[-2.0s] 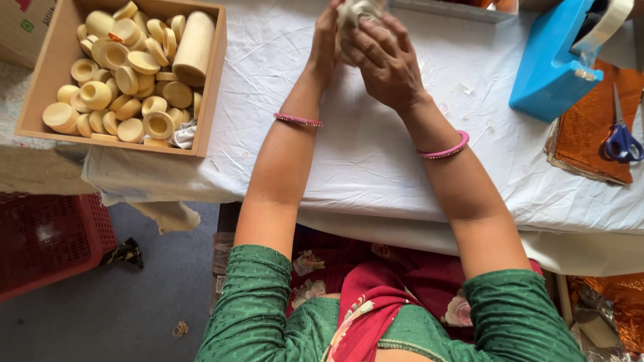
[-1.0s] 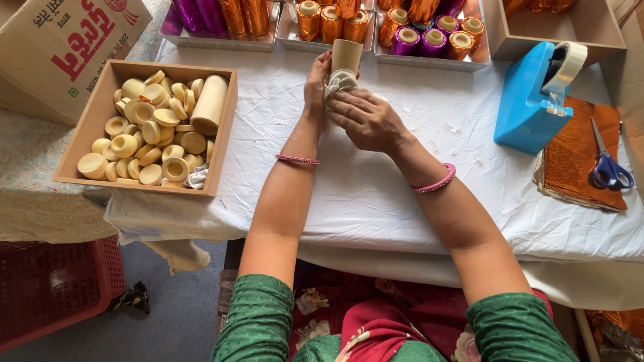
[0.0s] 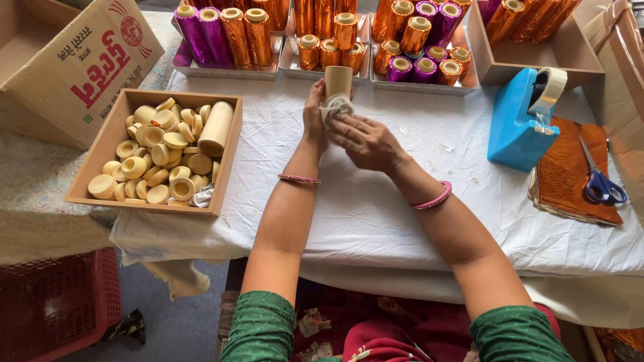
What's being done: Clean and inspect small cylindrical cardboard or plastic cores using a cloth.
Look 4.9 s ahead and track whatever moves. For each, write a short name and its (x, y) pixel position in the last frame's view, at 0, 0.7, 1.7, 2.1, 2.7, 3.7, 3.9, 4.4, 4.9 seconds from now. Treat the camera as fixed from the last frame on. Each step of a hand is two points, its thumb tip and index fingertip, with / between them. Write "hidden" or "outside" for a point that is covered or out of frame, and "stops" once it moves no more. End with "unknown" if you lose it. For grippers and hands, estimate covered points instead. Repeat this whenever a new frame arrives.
pale wooden cylindrical core: (338, 93) (349, 107) (351, 103) (347, 99) (352, 108) (354, 107) (357, 109) stops
white cleaning cloth: (337, 109) (370, 76) (348, 118) (342, 120) (357, 106) (364, 102) (367, 99) (373, 96) (379, 94)
left hand: (320, 83)/(335, 80) (342, 85)/(357, 86) (339, 88)/(348, 84) (333, 84)/(349, 85) (341, 87)/(351, 88) (345, 87)/(354, 86) (348, 89)/(355, 87) stops
right hand: (349, 130)/(335, 125) (363, 107)/(356, 86) (348, 128)/(344, 116) (340, 134)/(337, 123) (352, 123)/(351, 113) (359, 119)/(355, 110) (369, 109)/(368, 99) (373, 105)/(373, 96) (377, 103)/(378, 91)

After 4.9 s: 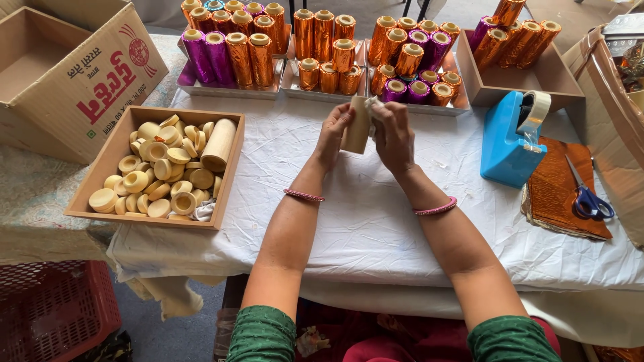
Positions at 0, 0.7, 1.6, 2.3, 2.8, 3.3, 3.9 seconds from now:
pale wooden cylindrical core: (357, 126) (344, 115) (348, 119) (331, 116) stops
white cleaning cloth: (374, 111) (345, 138) (356, 122) (354, 118) (359, 117) (354, 120) (361, 123)
left hand: (347, 108)/(355, 105) (327, 102)/(341, 99) (335, 104)/(349, 103) (343, 120)/(340, 101) (344, 124)/(347, 104) stops
right hand: (373, 119)/(373, 108) (346, 143)/(343, 133) (361, 127)/(362, 116) (352, 127)/(347, 113) (354, 127)/(351, 112) (354, 129)/(350, 115) (360, 126)/(358, 116)

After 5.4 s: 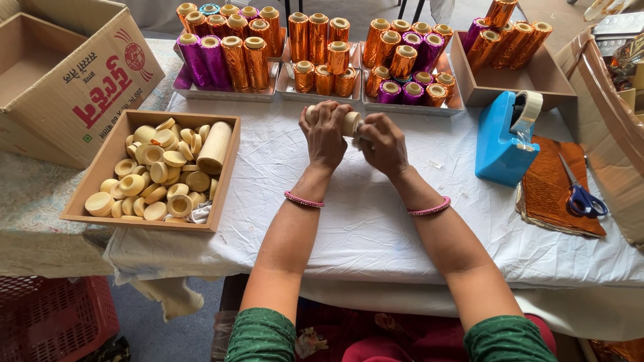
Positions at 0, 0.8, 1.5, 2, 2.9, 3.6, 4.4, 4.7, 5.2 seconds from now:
right hand: (360, 133)/(363, 127) (357, 138)/(359, 133) (359, 136)/(359, 134) (353, 141)/(356, 139) (364, 130)/(364, 129) (357, 133)/(361, 131) (360, 131)/(361, 129) (359, 133)/(362, 130) (353, 137)/(355, 137)

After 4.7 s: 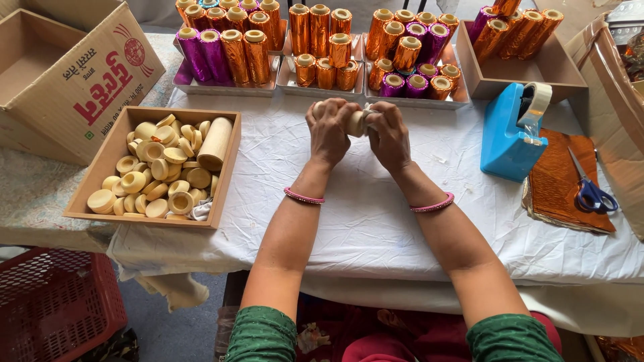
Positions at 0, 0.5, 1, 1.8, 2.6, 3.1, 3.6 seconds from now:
white cleaning cloth: (368, 119) (352, 124) (363, 129) (356, 125) (364, 127) (354, 127) (358, 131)

